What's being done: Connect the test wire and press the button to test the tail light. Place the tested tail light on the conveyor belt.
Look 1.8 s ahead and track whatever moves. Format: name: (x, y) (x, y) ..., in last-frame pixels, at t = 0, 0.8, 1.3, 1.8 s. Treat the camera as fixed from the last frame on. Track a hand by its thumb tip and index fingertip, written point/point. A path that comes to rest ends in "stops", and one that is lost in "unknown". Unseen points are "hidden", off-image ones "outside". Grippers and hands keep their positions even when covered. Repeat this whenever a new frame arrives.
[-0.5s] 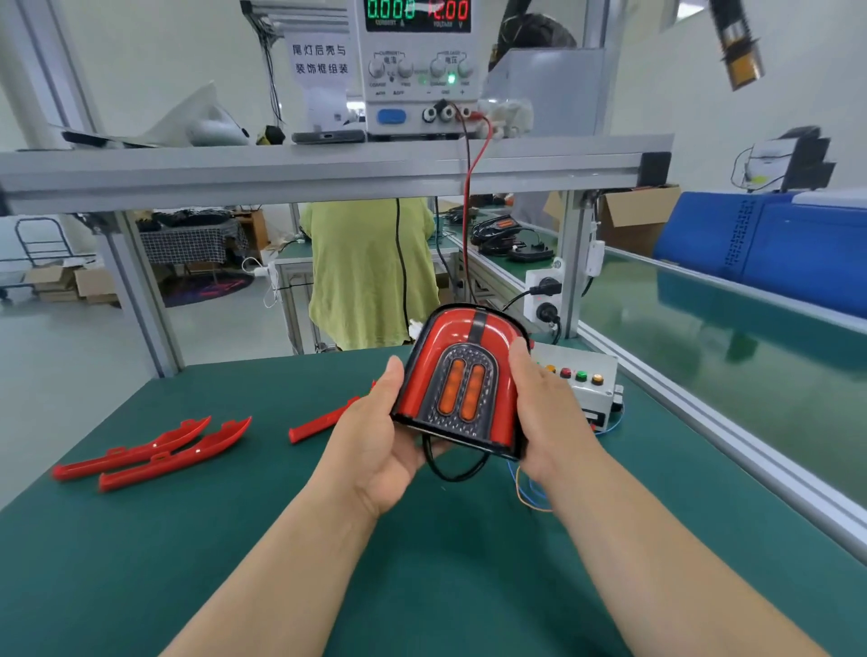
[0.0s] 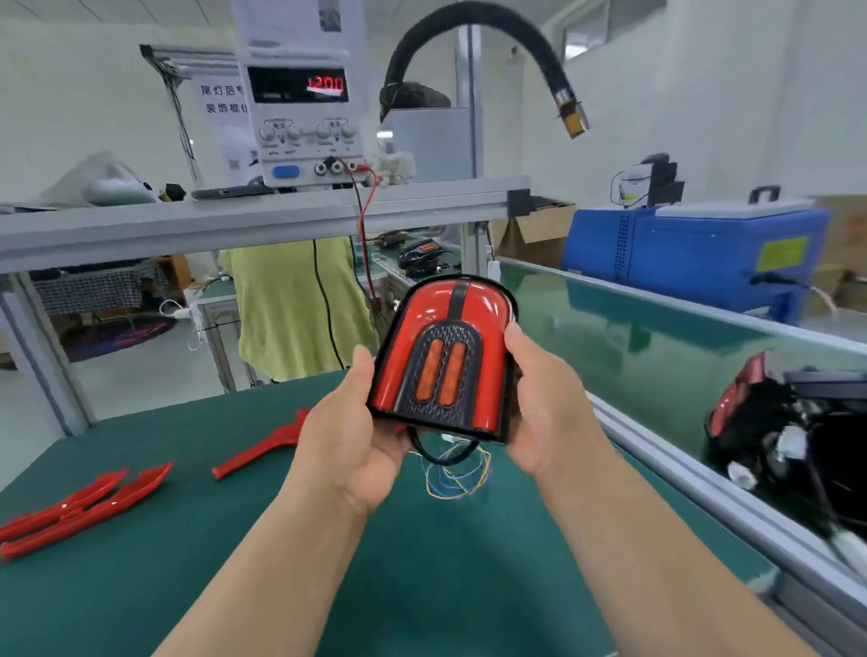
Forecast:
red and black tail light: (444, 358) outside outside outside
left hand: (368, 350)/(412, 356) outside outside outside
right hand: (500, 328)/(466, 334) outside outside outside

